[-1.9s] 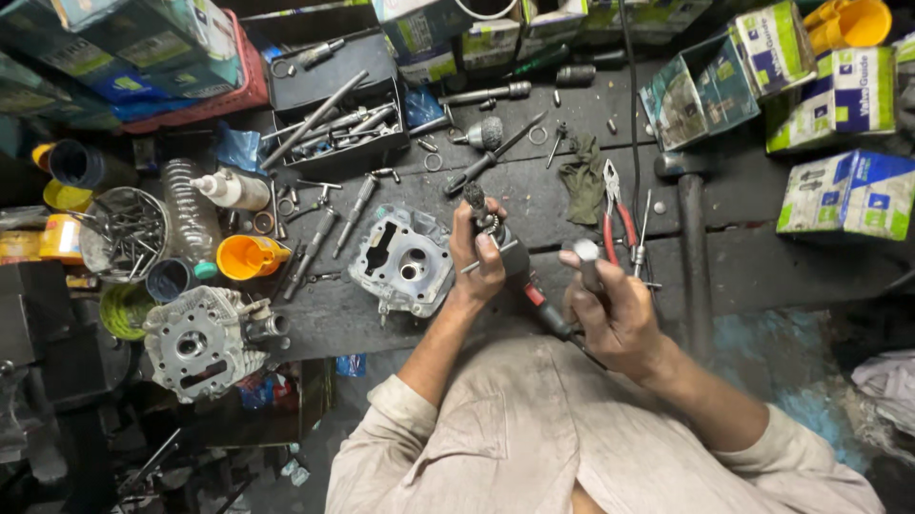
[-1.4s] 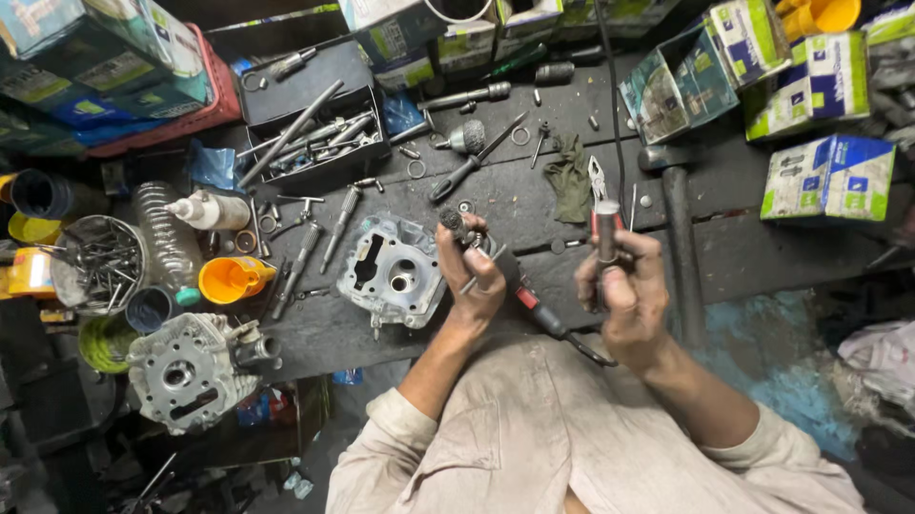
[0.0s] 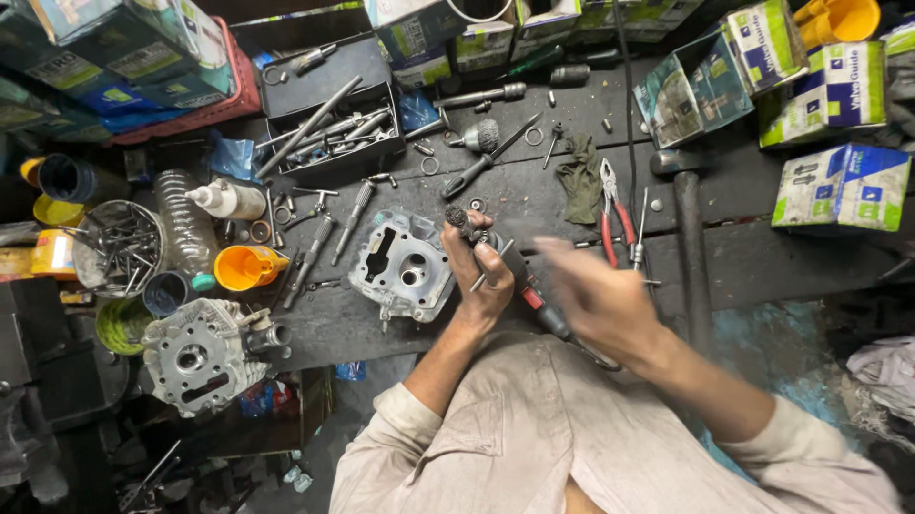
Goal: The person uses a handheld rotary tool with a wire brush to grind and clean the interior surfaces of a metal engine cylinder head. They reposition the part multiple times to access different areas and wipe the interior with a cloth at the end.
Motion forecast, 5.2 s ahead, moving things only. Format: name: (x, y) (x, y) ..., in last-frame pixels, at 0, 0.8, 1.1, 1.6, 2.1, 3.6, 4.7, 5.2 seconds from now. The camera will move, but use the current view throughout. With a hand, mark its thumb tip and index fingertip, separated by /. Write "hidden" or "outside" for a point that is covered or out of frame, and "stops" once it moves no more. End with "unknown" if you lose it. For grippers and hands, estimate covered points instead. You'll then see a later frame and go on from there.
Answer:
thick fluted steel rod: (555, 257) (729, 313) (533, 263) (529, 264) (531, 272) (648, 279) (512, 139) (512, 139)
T-handle chuck key: (490, 266) (491, 265) (487, 268) (484, 268) (484, 269) (487, 271) (488, 275) (555, 264)
left hand: (485, 241)/(477, 223) (485, 242)/(479, 223) (484, 242)/(478, 225) (482, 243)/(476, 226) (482, 242)/(475, 226) (481, 245)/(475, 229) (501, 260)/(470, 223) (503, 245)/(475, 211)
right hand: (583, 292)/(570, 274) (602, 284)/(587, 279) (555, 308)/(541, 306) (551, 311)/(542, 315) (555, 311)/(542, 311) (605, 314)/(590, 317) (514, 253)/(515, 257) (553, 259)/(536, 256)

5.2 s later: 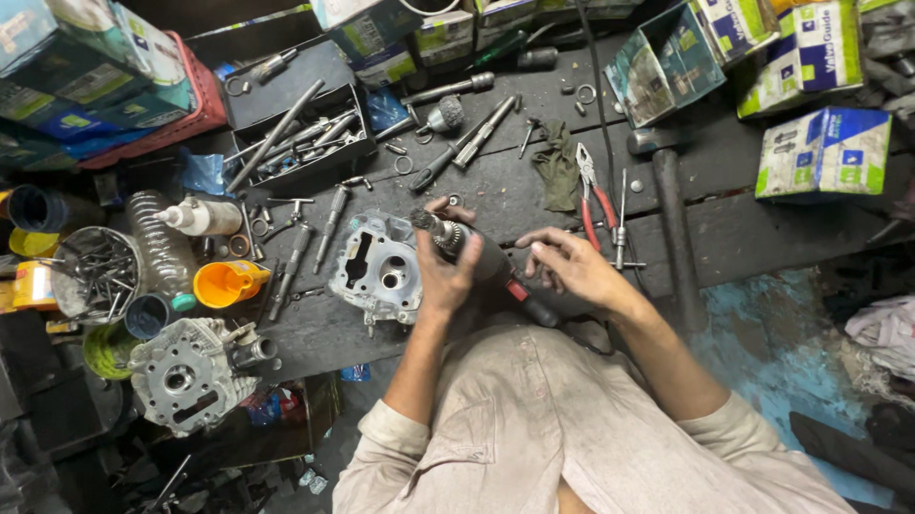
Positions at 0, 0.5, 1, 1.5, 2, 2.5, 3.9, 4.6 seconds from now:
grey electric drill with wire brush: (490, 263) (494, 254) (501, 241) (569, 219) (613, 219) (542, 267) (372, 240) (596, 292)
small aluminium cylinder head: (382, 268) (382, 268) (382, 268) (382, 268) (388, 262) (399, 235) (401, 246) (405, 240)
T-handle chuck key: (538, 253) hidden hidden hidden (602, 267) hidden hidden hidden
left hand: (481, 239)/(450, 207) (499, 212)/(487, 216) (440, 188)/(510, 188) (496, 248)/(492, 212) (444, 296)/(345, 298) (402, 301)/(340, 233) (393, 306)/(361, 246) (421, 301)/(354, 251)
right hand: (534, 248)/(518, 246) (518, 310)/(524, 262) (584, 331)/(556, 259) (595, 289)/(577, 218) (641, 282)/(626, 232) (589, 318)/(560, 246) (402, 239)/(388, 199) (652, 359)/(625, 265)

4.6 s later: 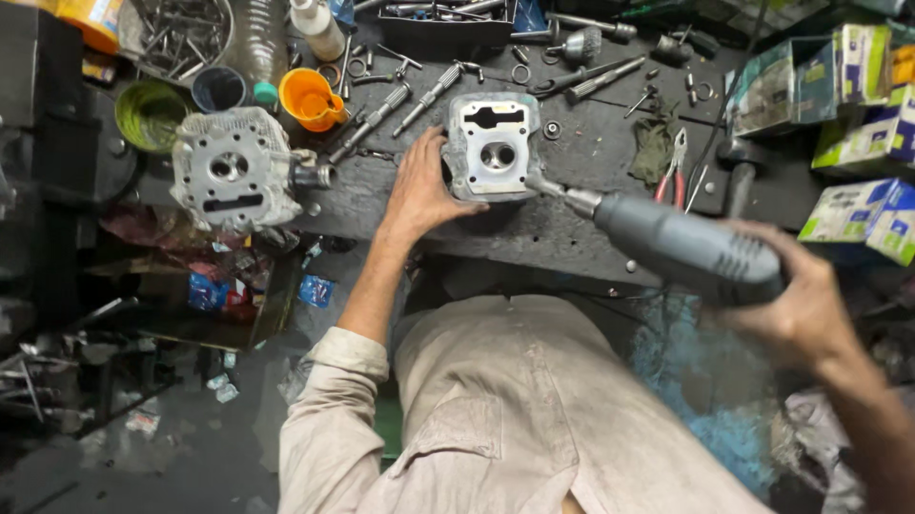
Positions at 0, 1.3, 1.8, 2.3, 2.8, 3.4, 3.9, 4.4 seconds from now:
grey electric drill with wire brush: (679, 246) (585, 233) (555, 281) (607, 275) (598, 207) (512, 85) (535, 182) (633, 265)
small aluminium cylinder head: (493, 147) (493, 188) (484, 178) (481, 174) (481, 179) (486, 185) (479, 177) (481, 176)
left hand: (481, 212)/(443, 134) (469, 249)/(452, 197) (465, 243)/(445, 185) (477, 244)/(436, 177) stops
right hand: (712, 318)/(718, 229) (636, 290)/(610, 209) (583, 354)/(594, 265) (612, 343)/(635, 279) (641, 263)/(619, 189) (586, 114)/(555, 94) (620, 194)/(569, 150) (660, 329)/(656, 282)

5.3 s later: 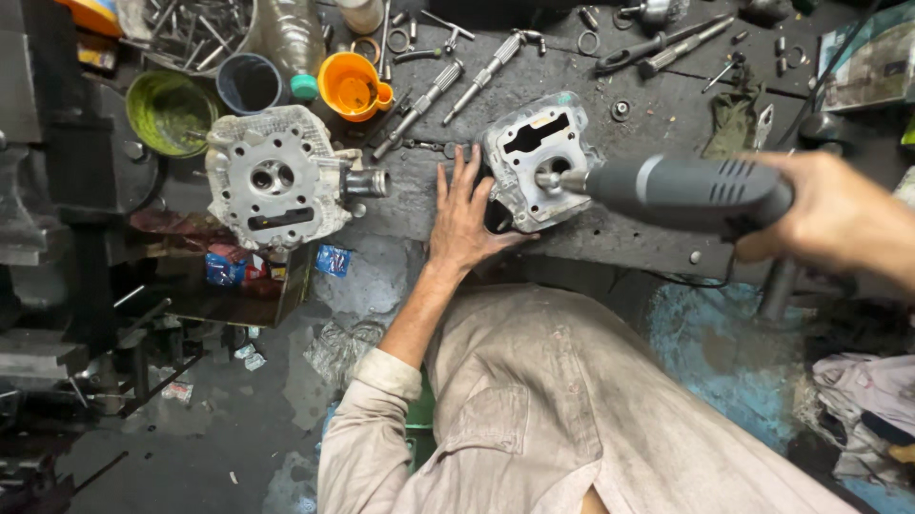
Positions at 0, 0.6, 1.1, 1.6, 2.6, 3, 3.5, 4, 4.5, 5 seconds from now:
grey electric drill with wire brush: (683, 193) (661, 254) (689, 284) (733, 250) (712, 233) (847, 289) (748, 300) (743, 246) (751, 108) (789, 143)
small aluminium cylinder head: (542, 163) (538, 157) (547, 173) (553, 181) (545, 193) (544, 198) (631, 187) (631, 184) (631, 181) (619, 183)
left hand: (532, 238)/(492, 175) (534, 230)/(489, 178) (504, 150)/(493, 135) (540, 123)/(555, 115) (538, 132)/(549, 122) (492, 164)/(492, 138) (616, 253)/(577, 176) (588, 241)/(591, 168) (590, 238)/(593, 167) (571, 237)/(576, 172)
right hand: (742, 260)/(712, 178) (695, 327)/(695, 235) (717, 352)/(715, 273) (780, 331)/(763, 240) (777, 295)/(751, 231) (827, 370)/(814, 348) (737, 363)/(744, 327) (780, 309)/(774, 212) (871, 129)/(774, 70) (875, 218)/(861, 126)

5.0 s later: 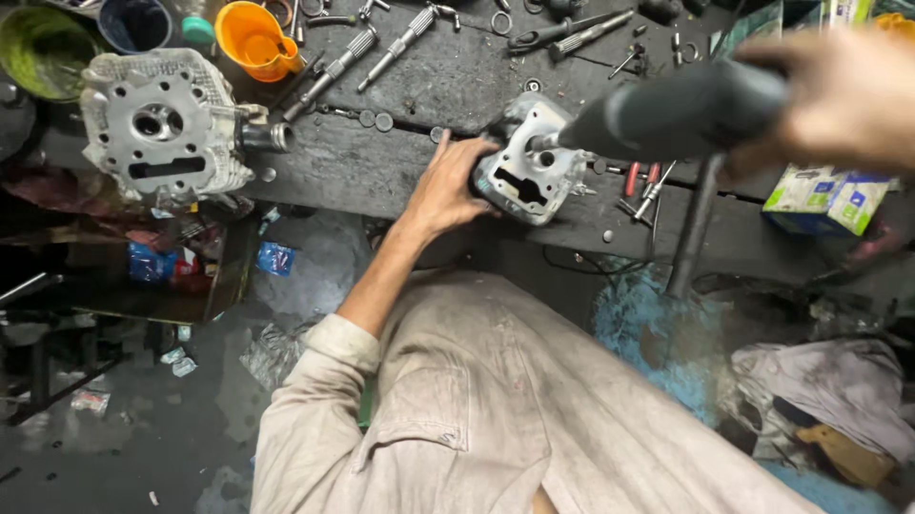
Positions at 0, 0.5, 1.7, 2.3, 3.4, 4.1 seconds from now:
grey electric drill with wire brush: (672, 114) (640, 240) (568, 260) (608, 259) (464, 113) (648, 265)
small aluminium cylinder head: (533, 160) (481, 153) (482, 159) (481, 159) (483, 163) (472, 157)
left hand: (492, 215)/(492, 147) (481, 225)/(448, 178) (450, 217)/(434, 107) (471, 240)/(405, 136) (469, 231)/(410, 127) (456, 233)/(403, 123)
right hand: (742, 180)/(730, 98) (647, 309)/(650, 262) (566, 321)/(589, 254) (607, 318)/(616, 281) (534, 95)/(507, 73) (652, 329)/(674, 244)

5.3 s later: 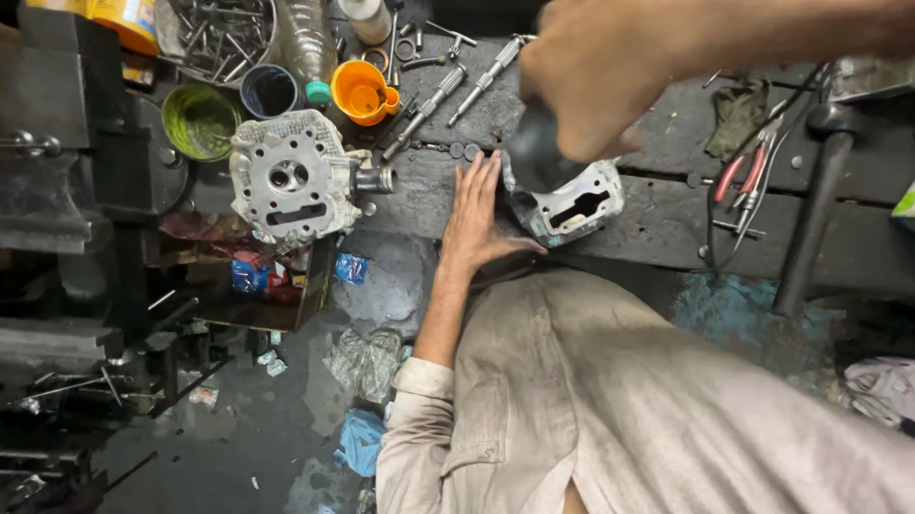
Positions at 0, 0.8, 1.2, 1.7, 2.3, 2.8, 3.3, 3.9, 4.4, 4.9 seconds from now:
grey electric drill with wire brush: (543, 147) (769, 294) (715, 282) (682, 270) (635, 163) (827, 261) (751, 340) (623, 346) (592, 351) (608, 348)
small aluminium cylinder head: (569, 194) (549, 169) (554, 170) (572, 177) (565, 175) (560, 183) (551, 205) (561, 203) (566, 204) (572, 210)
left hand: (539, 251)/(495, 158) (541, 120)/(534, 118) (510, 218)/(499, 212) (501, 123)/(523, 108) (490, 129)/(515, 106) (531, 234)/(520, 150) (560, 257)/(518, 234) (571, 166)/(555, 158) (587, 174)/(554, 167) (620, 194)/(591, 177)
right hand: (631, 144)/(592, 119) (772, 353)/(757, 346) (720, 345)/(729, 289) (713, 328)/(712, 242) (756, 154)/(656, 107) (844, 331)/(851, 251) (740, 397)/(756, 360) (627, 392)/(655, 341) (588, 382)/(621, 337) (587, 378)/(625, 327)

